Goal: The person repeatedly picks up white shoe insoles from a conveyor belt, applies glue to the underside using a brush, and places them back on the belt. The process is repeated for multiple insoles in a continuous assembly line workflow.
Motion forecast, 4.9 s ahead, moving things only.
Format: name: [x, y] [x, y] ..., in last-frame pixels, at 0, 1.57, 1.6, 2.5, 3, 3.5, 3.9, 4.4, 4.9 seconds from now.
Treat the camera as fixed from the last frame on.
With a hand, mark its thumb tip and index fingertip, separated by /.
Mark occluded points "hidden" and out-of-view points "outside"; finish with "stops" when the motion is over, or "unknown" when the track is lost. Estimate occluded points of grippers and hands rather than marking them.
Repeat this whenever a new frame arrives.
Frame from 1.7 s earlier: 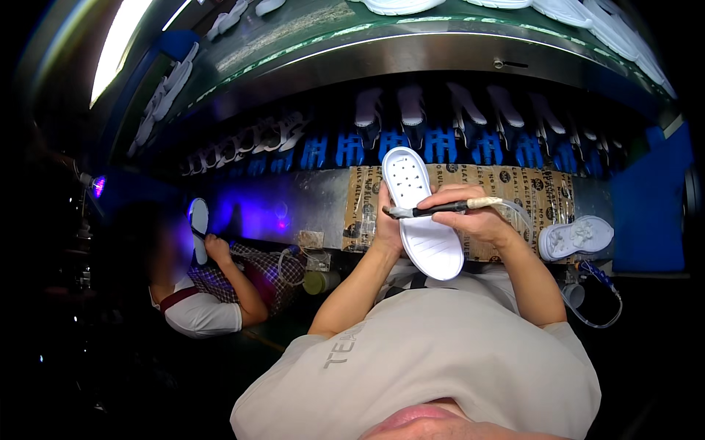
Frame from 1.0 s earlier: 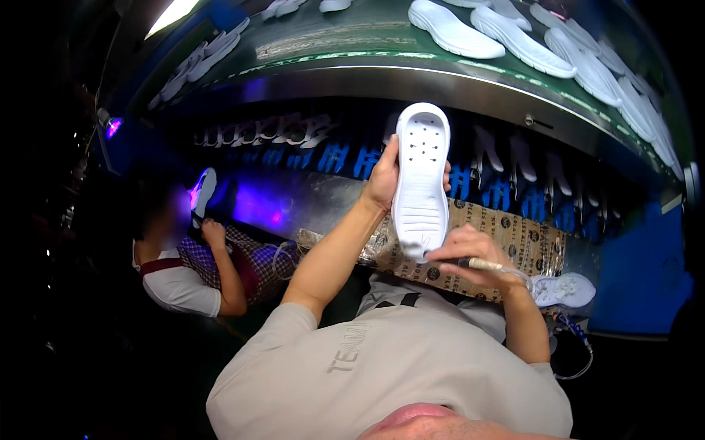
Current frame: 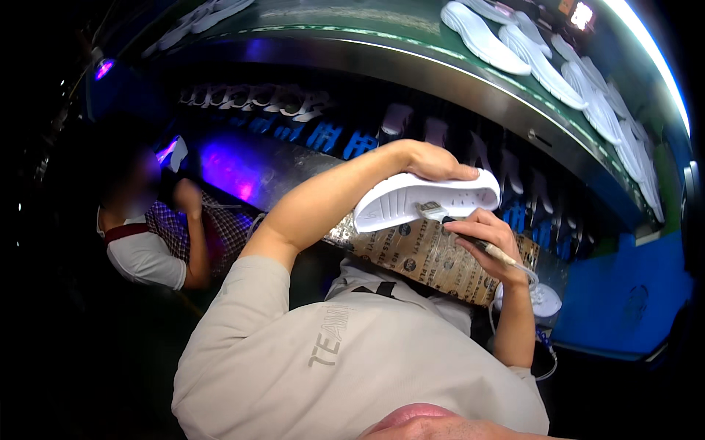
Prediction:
glue brush with hose: [468, 234] [460, 240] [457, 240] [464, 236] [488, 224] [433, 210] [424, 227] [417, 253] [433, 245]
white shoe sole: [427, 199] [437, 19] stops
white shoe sole: hidden outside outside [308, 20] [360, 234] [382, 227] [367, 213] [361, 176] [417, 170]
left hand: [478, 177]/[459, 185] outside outside [332, 19]/[289, 12] [353, 176]/[392, 179] [381, 185]/[418, 190] [371, 168]/[411, 169] [356, 132]/[408, 135] [427, 112]/[454, 138]
right hand: [456, 244]/[449, 227] [455, 245]/[455, 231] [452, 246]/[452, 232] [459, 240]/[460, 228] [485, 224]/[484, 213] [421, 207]/[421, 191] [410, 234]/[403, 221] [402, 261]/[393, 250] [420, 254]/[411, 238]

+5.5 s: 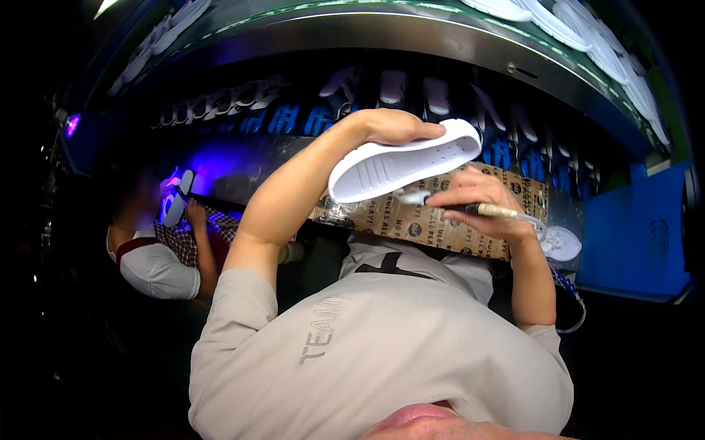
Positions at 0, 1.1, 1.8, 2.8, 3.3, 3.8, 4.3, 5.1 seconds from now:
glue brush with hose: [457, 206] [483, 178] [475, 194] [473, 208] [492, 246] [476, 203] [489, 191] [423, 170]
white shoe sole: [404, 163] [349, 168] outside outside outside outside hidden hidden
white shoe sole: hidden hidden hidden outside outside outside [329, 149] [399, 189]
left hand: [445, 132]/[429, 140] [331, 155]/[363, 149] outside outside outside [249, 6]/[222, 15] [285, 116]/[322, 103] [360, 149]/[403, 145]
right hand: [443, 216]/[430, 201] [473, 183]/[470, 169] [469, 198]/[468, 188] [468, 213]/[468, 199] [464, 236]/[463, 226] [472, 207]/[471, 193] [483, 192]/[484, 183] [408, 171]/[401, 155]

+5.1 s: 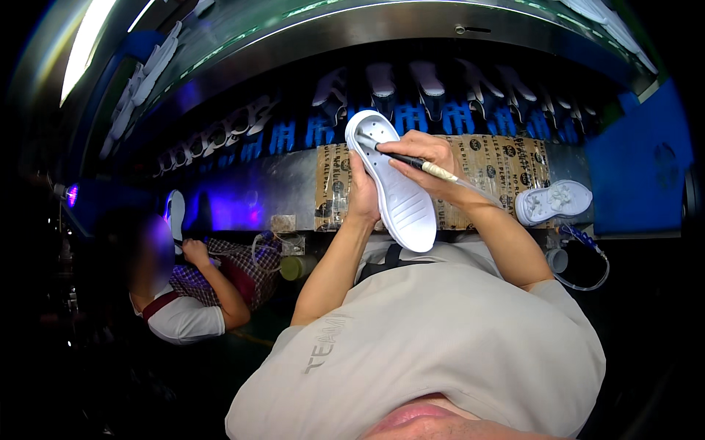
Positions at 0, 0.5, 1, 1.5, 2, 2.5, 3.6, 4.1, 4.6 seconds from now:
glue brush with hose: [408, 159] [404, 168] [406, 185] [416, 180] [437, 167] [457, 156] [482, 160] [475, 167] [476, 170]
white shoe sole: [391, 181] [380, 170] [368, 123] [401, 138] [379, 164] [351, 169] [353, 188] outside outside
left hand: [345, 151]/[387, 138] [329, 140]/[376, 127] [300, 96]/[354, 80] [406, 85]/[413, 107] [406, 110]/[404, 130] [379, 113]/[377, 132] [328, 192]/[371, 183] outside outside
right hand: [393, 164]/[383, 150] [393, 177]/[379, 166] [398, 200]/[386, 186] [407, 201]/[392, 188] [425, 183]/[408, 173] [440, 171]/[426, 159] [471, 160]/[470, 148] [469, 169]/[469, 158] [470, 172]/[469, 161]

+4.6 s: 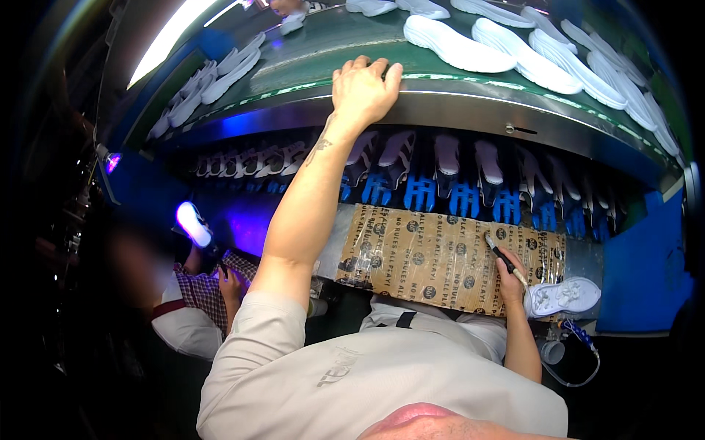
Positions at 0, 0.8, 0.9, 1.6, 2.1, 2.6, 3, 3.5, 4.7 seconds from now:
glue brush with hose: [504, 260] [501, 271] [503, 276] [499, 274] [500, 253] [512, 240] [450, 226] [434, 252] [435, 264]
white shoe sole: hidden [288, 27] [292, 23] [291, 27] [323, 65] [397, 272] [408, 255] [408, 247] [417, 212]
left hand: [396, 68]/[384, 63] [293, 44]/[278, 40] [293, 38]/[278, 33] [290, 35]/[271, 31] [283, 92]/[266, 79] [372, 230]/[411, 227] [378, 221]/[423, 221] [378, 207]/[420, 202] [418, 157]/[444, 180]
right hand: [498, 261]/[500, 250] [497, 276]/[498, 266] [497, 280]/[498, 272] [493, 278]/[494, 266] [494, 256]/[496, 243] [505, 240]/[505, 231] [436, 231]/[433, 216] [421, 262]/[411, 246] [421, 277]/[411, 262]

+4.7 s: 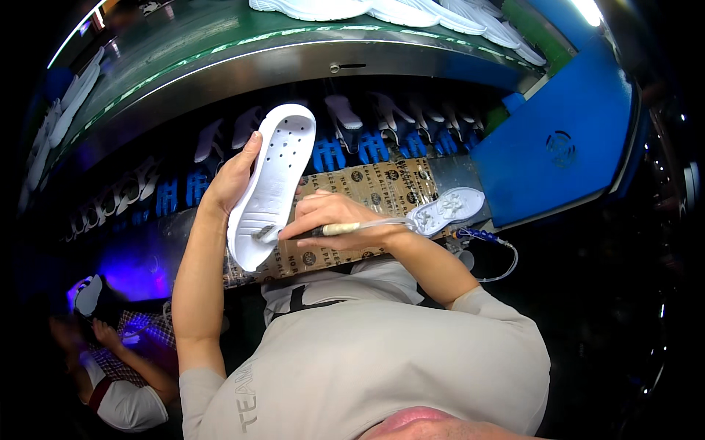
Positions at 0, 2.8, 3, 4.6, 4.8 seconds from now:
glue brush with hose: [308, 232] [361, 201] [373, 206] [288, 204] [286, 212]
white shoe sole: [271, 187] [157, 5] stops
white shoe sole: hidden [62, 118] [81, 107] [277, 225] [265, 218]
left hand: [258, 133]/[290, 148] [68, 141]/[56, 135] [69, 142]/[60, 141] [221, 204]/[257, 184] [211, 196]/[248, 173]
right hand: [300, 250]/[284, 239] [362, 208]/[359, 199] [365, 210]/[362, 202] [280, 222]/[265, 208] [275, 227]/[262, 210]

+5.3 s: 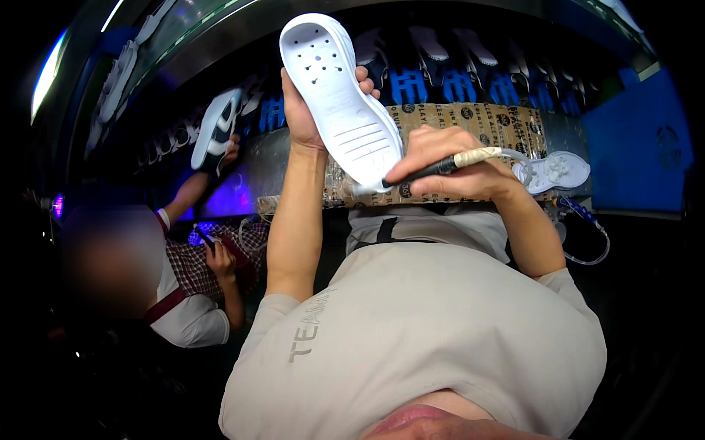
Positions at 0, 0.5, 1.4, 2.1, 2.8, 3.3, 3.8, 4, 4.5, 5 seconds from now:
glue brush with hose: [424, 170] [429, 177] [450, 143] [506, 108] [463, 136] [464, 140] [462, 128] [473, 124] [405, 131] [381, 154]
white shoe sole: [340, 102] [394, 95] [365, 131] outside outside outside outside outside hidden hidden
white shoe sole: hidden hidden hidden hidden [117, 82] [120, 81] [182, 51] [279, 83] [371, 167] [363, 150]
left hand: [279, 68]/[347, 48] [379, 26]/[409, 49] [395, 76]/[388, 97] outside [130, 86]/[107, 95] [128, 88]/[110, 108] [139, 116]/[146, 97] [230, 126]/[247, 96] [328, 146]/[373, 134] [309, 130]/[346, 108]
right hand: [411, 200]/[394, 181] [418, 204]/[400, 184] [440, 160]/[421, 145] [496, 112]/[492, 91] [459, 141]/[455, 129] [458, 146]/[455, 133] [457, 132]/[453, 121] [467, 126]/[463, 117] [396, 138]/[388, 127] [367, 162]/[353, 146]

